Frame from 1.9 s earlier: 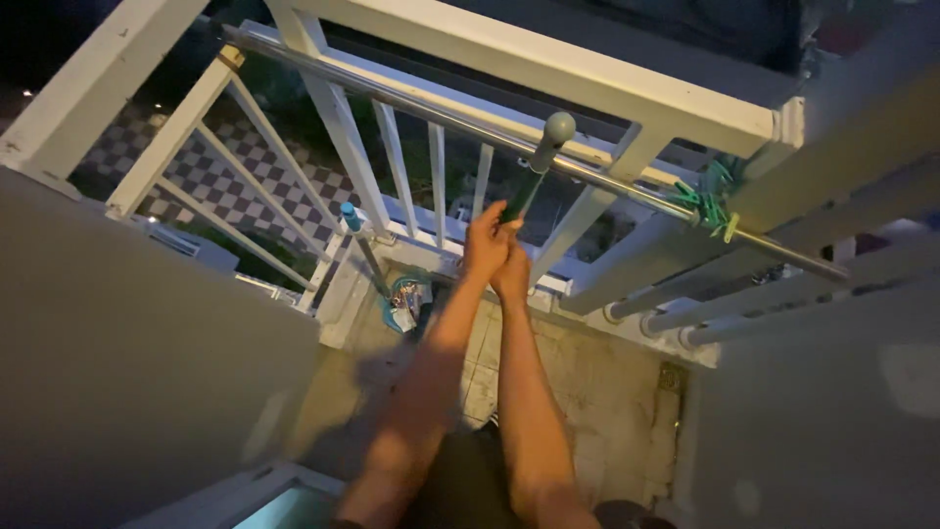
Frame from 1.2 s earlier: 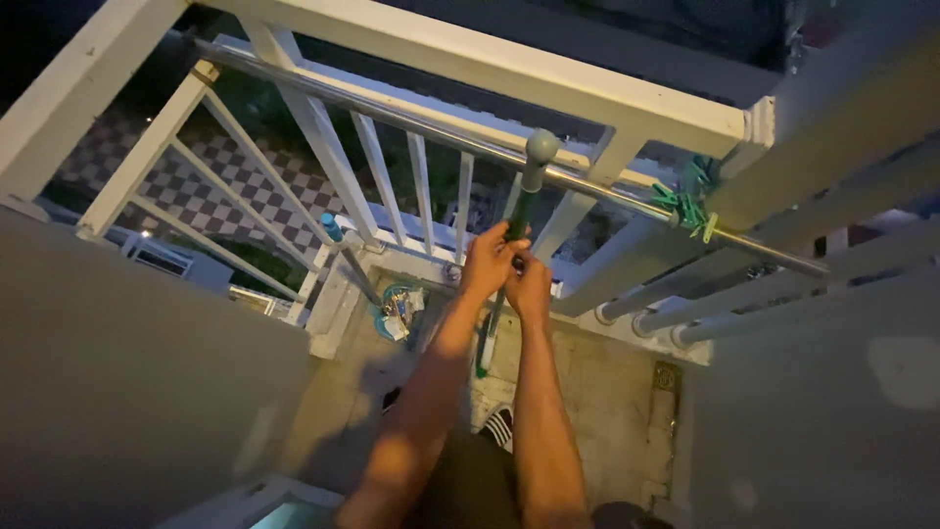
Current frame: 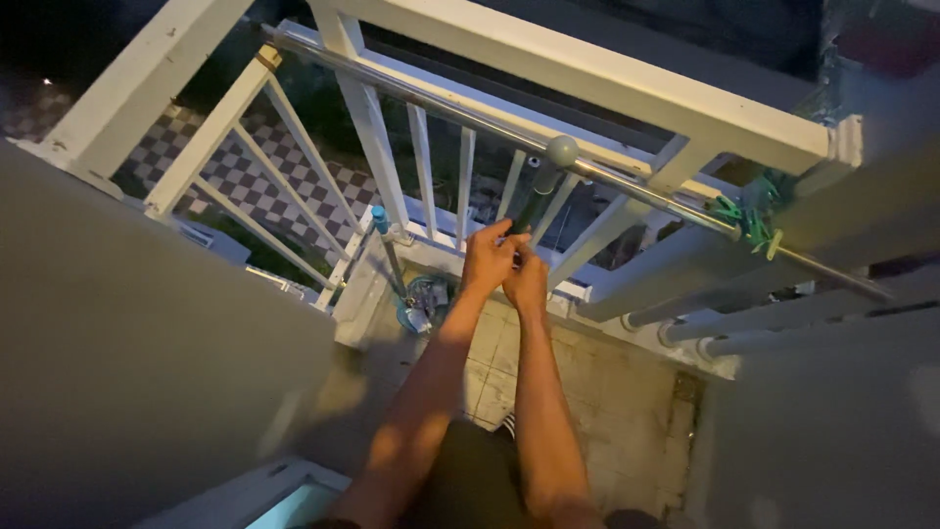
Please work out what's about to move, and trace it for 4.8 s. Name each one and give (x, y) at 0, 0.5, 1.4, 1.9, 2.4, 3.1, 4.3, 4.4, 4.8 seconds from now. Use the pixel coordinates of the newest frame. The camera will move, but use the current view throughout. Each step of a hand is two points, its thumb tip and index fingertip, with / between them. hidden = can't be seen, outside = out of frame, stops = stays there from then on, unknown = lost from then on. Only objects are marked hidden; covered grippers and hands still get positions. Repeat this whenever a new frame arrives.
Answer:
green long-handled floor brush: (521, 225) (561, 240) (507, 233) (506, 231) (546, 241) (524, 240) (546, 239) stops
left hand: (523, 237)/(525, 226) (570, 251)/(568, 240) (515, 244)/(515, 232) (512, 241)/(511, 231) (555, 251)/(548, 251) (534, 251)/(535, 243) (541, 251)/(537, 235) (558, 251)/(551, 249) (556, 252)/(551, 244)
right hand: (502, 253)/(508, 240) (546, 269)/(550, 253) (499, 264)/(503, 251) (487, 258)/(495, 246) (532, 270)/(539, 256) (518, 270)/(522, 259) (529, 266)/(535, 251) (535, 269)/(542, 255) (537, 274)/(538, 261)

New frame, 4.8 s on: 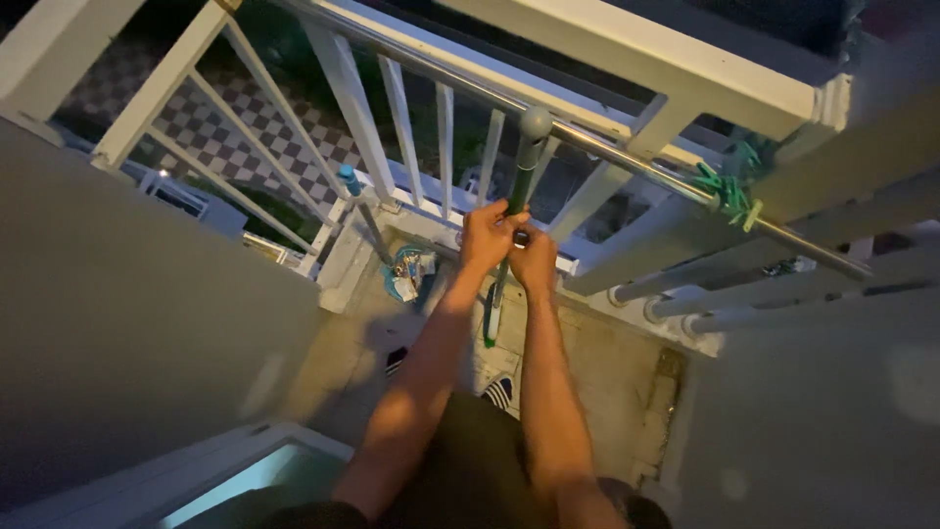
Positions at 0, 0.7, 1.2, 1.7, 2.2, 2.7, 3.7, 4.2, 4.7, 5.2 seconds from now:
green long-handled floor brush: (515, 206) (465, 190) (514, 202) (539, 210) (495, 198) (475, 191) (541, 212) (498, 200) (479, 188) (520, 199)
left hand: (525, 214)/(522, 205) (470, 199)/(470, 192) (519, 214)/(515, 210) (537, 225)/(546, 214) (496, 211)/(503, 202) (474, 203)/(476, 193) (550, 222)/(552, 211) (500, 210)/(499, 205) (478, 197)/(478, 185) (522, 207)/(516, 197)
right hand: (508, 238)/(512, 225) (454, 222)/(462, 208) (496, 230)/(503, 219) (527, 242)/(535, 233) (482, 229)/(488, 216) (462, 225)/(469, 208) (531, 241)/(538, 233) (488, 229)/(496, 218) (465, 217)/(471, 206) (501, 228)/(509, 218)

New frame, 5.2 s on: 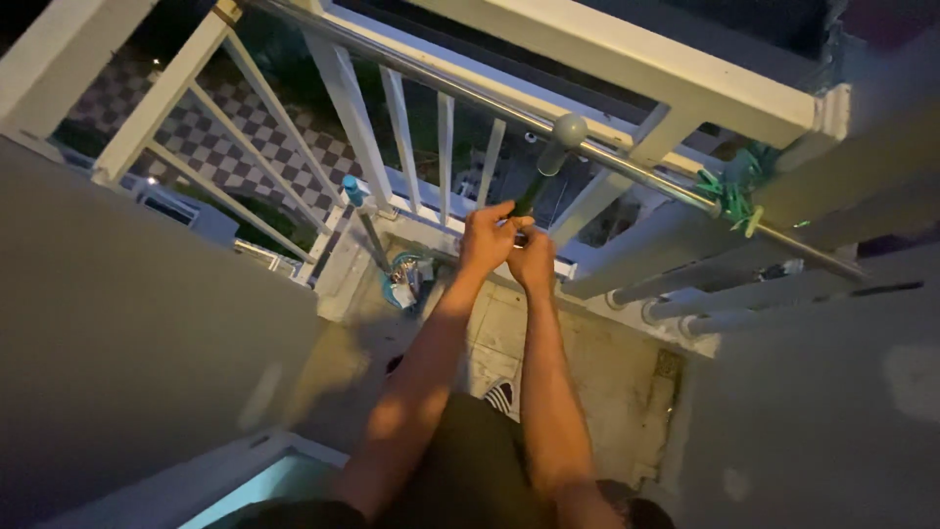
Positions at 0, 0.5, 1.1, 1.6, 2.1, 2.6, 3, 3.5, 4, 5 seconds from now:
green long-handled floor brush: (523, 209) (541, 218) (485, 206) (471, 199) (528, 211) (548, 221) (506, 211) (468, 194) (504, 201) (532, 221)
left hand: (526, 217)/(520, 207) (545, 232)/(548, 220) (485, 218)/(489, 209) (470, 209)/(467, 206) (517, 224)/(528, 216) (542, 232)/(552, 226) (505, 221)/(493, 228) (457, 203)/(465, 199) (492, 214)/(494, 214) (528, 232)/(531, 231)
right hand: (504, 238)/(512, 228) (531, 250)/(535, 238) (477, 238)/(484, 230) (457, 232)/(466, 215) (509, 244)/(517, 226) (533, 251)/(539, 235) (492, 239)/(496, 228) (455, 223)/(461, 209) (487, 232)/(493, 216) (519, 252)/(524, 237)

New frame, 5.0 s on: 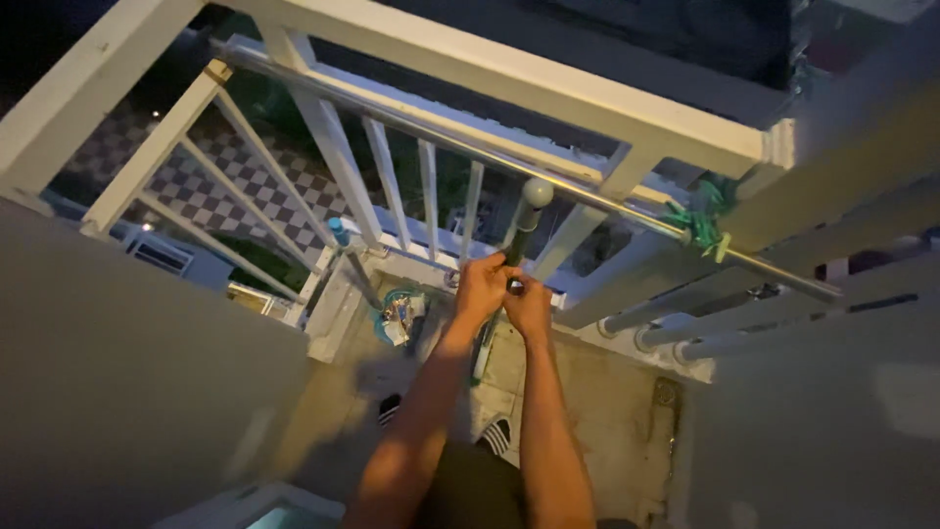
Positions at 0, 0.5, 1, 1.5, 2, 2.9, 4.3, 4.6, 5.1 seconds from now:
green long-handled floor brush: (513, 257) (454, 245) (443, 241) (497, 254) (545, 264) (453, 239) (544, 257) (526, 255) (466, 241)
left hand: (508, 268)/(511, 267) (450, 257)/(456, 247) (435, 254)/(446, 242) (494, 267)/(495, 262) (548, 276)/(539, 272) (443, 254)/(456, 242) (544, 268)/(546, 262) (528, 268)/(527, 261) (456, 254)/(454, 258)
right hand: (501, 288)/(507, 273) (445, 276)/(451, 258) (434, 270)/(439, 258) (485, 284)/(489, 269) (532, 295)/(539, 287) (447, 275)/(453, 267) (530, 290)/(537, 276) (511, 285)/(518, 274) (455, 274)/(460, 262)

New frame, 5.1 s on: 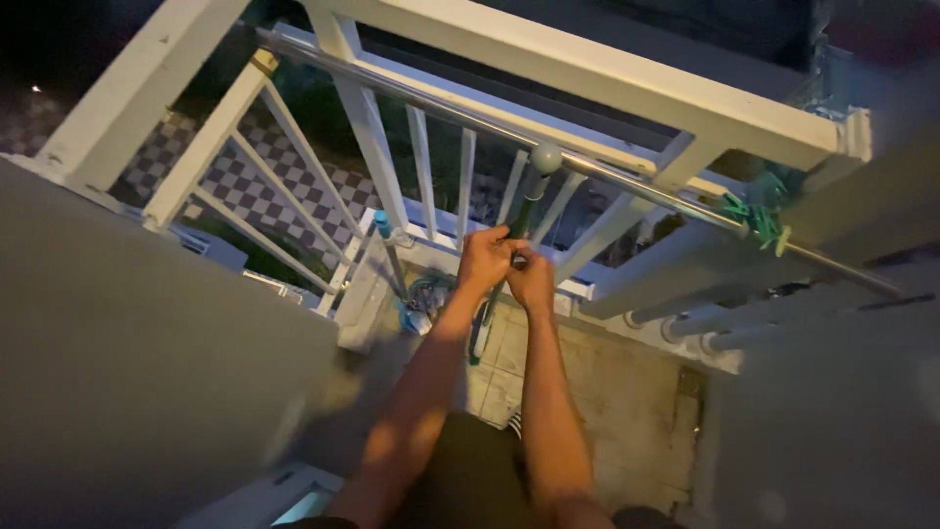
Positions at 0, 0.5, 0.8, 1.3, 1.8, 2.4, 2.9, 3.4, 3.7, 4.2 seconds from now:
green long-handled floor brush: (517, 232) (523, 228) (555, 238) (600, 250) (580, 245) (505, 226) (525, 235) (576, 250) (593, 257) (573, 248)
left hand: (508, 245)/(506, 249) (520, 240)/(520, 229) (558, 249)/(552, 243) (598, 262)/(600, 260) (577, 258)/(586, 247) (506, 237)/(507, 231) (518, 246)/(518, 233) (578, 261)/(579, 257) (598, 270)/(586, 275) (579, 262)/(581, 255)
right hand: (504, 265)/(509, 252) (506, 258)/(513, 248) (540, 264)/(542, 253) (582, 280)/(588, 269) (563, 276)/(568, 265) (495, 261)/(501, 257) (506, 264)/(506, 251) (561, 280)/(566, 274) (577, 287)/(580, 276) (557, 278)/(565, 268)

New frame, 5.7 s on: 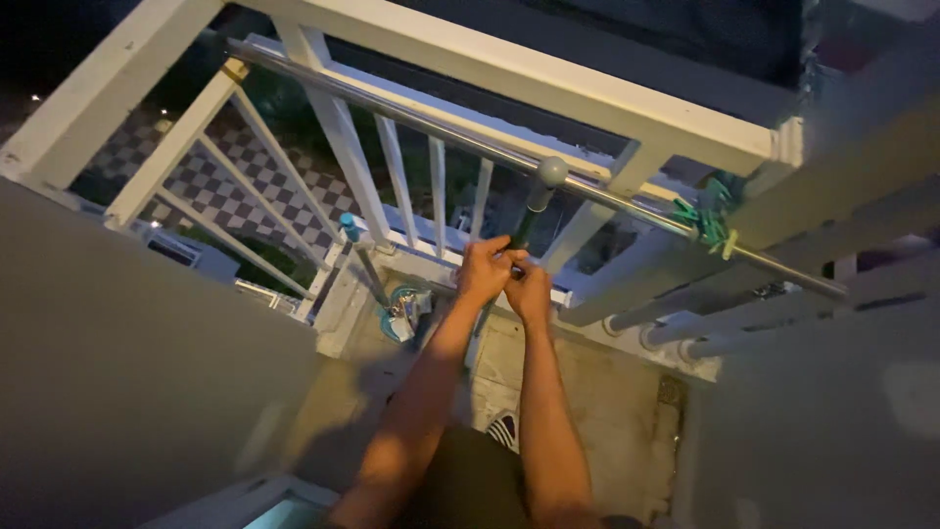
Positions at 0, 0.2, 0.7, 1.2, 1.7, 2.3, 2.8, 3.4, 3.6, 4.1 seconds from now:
green long-handled floor brush: (517, 241) (537, 246) (541, 251) (492, 240) (458, 227) (507, 240) (531, 249) (483, 238) (464, 233) (467, 233)
left hand: (516, 252)/(515, 245) (540, 258)/(539, 251) (545, 264)/(548, 253) (492, 249)/(486, 250) (458, 238)/(455, 234) (509, 249)/(503, 244) (529, 261)/(533, 253) (482, 248)/(483, 244) (463, 244)/(462, 238) (459, 244)/(468, 236)
right hand: (502, 269)/(508, 257) (522, 277)/(529, 271) (527, 282)/(533, 272) (480, 269)/(486, 263) (449, 258)/(453, 246) (492, 267)/(496, 258) (520, 281)/(527, 277) (474, 269)/(480, 264) (453, 264)/(461, 257) (452, 261)/(460, 251)

